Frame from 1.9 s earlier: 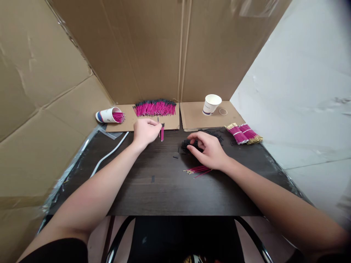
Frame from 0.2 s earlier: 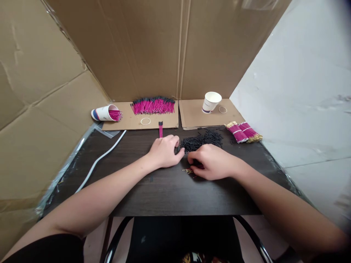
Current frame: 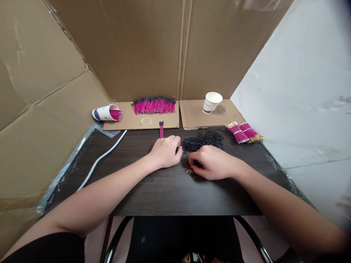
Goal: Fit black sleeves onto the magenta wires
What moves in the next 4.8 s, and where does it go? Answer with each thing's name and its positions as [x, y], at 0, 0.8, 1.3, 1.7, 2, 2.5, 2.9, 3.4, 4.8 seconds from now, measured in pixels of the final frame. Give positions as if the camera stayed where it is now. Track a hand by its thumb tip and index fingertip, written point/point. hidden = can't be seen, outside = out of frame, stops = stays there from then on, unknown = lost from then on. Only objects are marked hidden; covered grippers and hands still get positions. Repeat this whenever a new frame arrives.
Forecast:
magenta wire: hidden [185, 167] [188, 165] [185, 163] [189, 148] [194, 131] [193, 136] [191, 138] [191, 139]
left hand: [180, 148]/[178, 148] [182, 139]/[181, 141] [183, 138]/[185, 135] [184, 137]/[184, 136] [182, 136]/[182, 136] [182, 136]/[182, 136] [181, 136]/[182, 136] [181, 138]/[183, 137] [185, 140]/[187, 140]
right hand: [197, 167]/[197, 170] [193, 168]/[191, 168] [194, 164]/[195, 165] [197, 165]/[193, 164] [194, 148]/[193, 150] [199, 134]/[196, 132] [198, 137]/[196, 136] stops

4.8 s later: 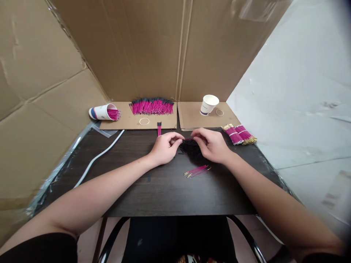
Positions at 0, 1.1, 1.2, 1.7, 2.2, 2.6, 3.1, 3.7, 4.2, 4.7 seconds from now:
magenta wire: [189, 140] [188, 136] [188, 136] [188, 137] [186, 137] [174, 135] [156, 130] [158, 133] hidden hidden
black sleeve: [183, 140] hidden hidden hidden [182, 134] [172, 123] [155, 122] [157, 124] hidden hidden
left hand: [182, 141]/[184, 140] [183, 138]/[183, 136] [183, 137]/[183, 137] [184, 137]/[183, 137] [188, 139]/[187, 139] [176, 130]/[175, 134] [155, 127]/[154, 131] [155, 128]/[155, 132] [175, 155]/[174, 151] [173, 159]/[173, 161]
right hand: [195, 138]/[192, 138] [195, 136]/[193, 137] [195, 137]/[193, 137] [195, 137]/[193, 137] [190, 138]/[193, 135] [187, 143]/[192, 137] [186, 148]/[189, 143] [191, 167]/[191, 167] [196, 166]/[194, 171] [197, 171]/[198, 176]

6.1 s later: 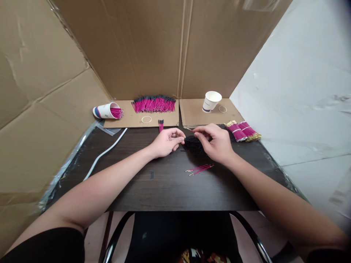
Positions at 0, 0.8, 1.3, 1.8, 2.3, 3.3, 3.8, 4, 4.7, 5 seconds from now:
magenta wire: [193, 131] [191, 135] [190, 137] [190, 138] [189, 138] [187, 137] [158, 127] [157, 130] [161, 131] hidden
black sleeve: [185, 137] [186, 136] [187, 137] [188, 138] [187, 138] [182, 131] [156, 117] [155, 120] [160, 122] hidden
left hand: [186, 139]/[183, 138] [184, 137]/[186, 136] [187, 139]/[187, 137] [187, 140]/[188, 138] [188, 139]/[188, 137] [189, 137]/[187, 137] [160, 124]/[158, 125] [159, 126]/[157, 128] [158, 125]/[158, 126] [179, 139]/[180, 139]
right hand: [197, 133]/[193, 134] [196, 136]/[195, 138] [195, 138]/[193, 140] [194, 139]/[192, 141] [194, 139]/[192, 141] [189, 139]/[189, 141] [191, 142]/[190, 144] [190, 143]/[190, 145] [194, 158]/[199, 160] [200, 168]/[200, 168]

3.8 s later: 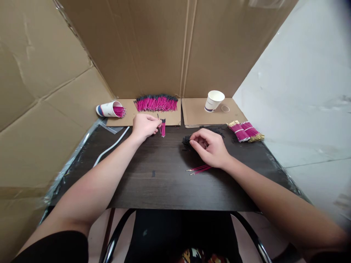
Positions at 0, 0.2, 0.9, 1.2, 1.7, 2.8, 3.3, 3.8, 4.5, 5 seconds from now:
magenta wire: hidden hidden hidden hidden [192, 171] [188, 155] [193, 136] [193, 137] stops
left hand: [161, 123]/[160, 124] [161, 125]/[159, 127] [160, 124]/[160, 125] [180, 138]/[182, 138] [187, 145]/[191, 145] [185, 139]/[186, 139] [185, 136]/[184, 137] [185, 137]/[185, 138] [186, 139]/[187, 140] [186, 140]/[188, 140]
right hand: [192, 142]/[192, 143] [191, 142]/[191, 145] [195, 158]/[200, 159] [201, 167]/[201, 168] [198, 169]/[200, 173] [192, 155]/[192, 157] [198, 137]/[196, 139] stops

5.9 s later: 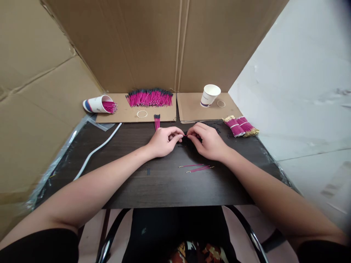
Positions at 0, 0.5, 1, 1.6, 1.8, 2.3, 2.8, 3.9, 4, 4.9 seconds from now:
magenta wire: [186, 136] [186, 136] [186, 136] [186, 136] [186, 136] [186, 136] [185, 136] [186, 128] [186, 127] [174, 128]
black sleeve: hidden hidden [184, 136] [183, 136] [183, 136] [183, 136] [183, 136] [179, 126] [179, 126] [166, 116]
left hand: [182, 136]/[184, 137] [183, 138]/[184, 138] [183, 138]/[184, 138] [182, 137]/[184, 138] [182, 137]/[184, 138] [182, 136]/[183, 137] [182, 136]/[183, 137] [183, 134]/[182, 127] [184, 134]/[182, 128] [174, 122]/[171, 126]

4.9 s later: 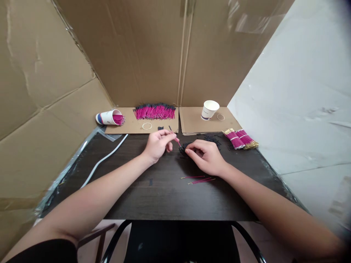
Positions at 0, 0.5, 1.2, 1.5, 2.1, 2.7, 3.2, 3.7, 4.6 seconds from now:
magenta wire: [177, 140] [155, 135] [159, 137] [160, 136] hidden hidden hidden hidden hidden
magenta wire: [192, 177] [192, 177] [192, 177] [192, 177] [188, 177] [185, 164] [188, 150] [191, 144] [188, 144]
black sleeve: [170, 129] [153, 125] [157, 128] [158, 128] hidden hidden hidden hidden hidden
left hand: [177, 135]/[174, 138] [155, 132]/[154, 138] [157, 135]/[157, 138] [158, 132]/[157, 138] [180, 148]/[181, 149] [181, 149]/[182, 150] [181, 152]/[181, 152] [181, 153]/[182, 152] [179, 150]/[180, 151]
right hand: [186, 150]/[186, 153] [187, 153]/[186, 156] [188, 154]/[187, 157] [190, 167]/[193, 168] [192, 177]/[193, 179] [187, 164]/[188, 166] [189, 151]/[185, 151] [191, 146]/[190, 146] [192, 146]/[191, 148]

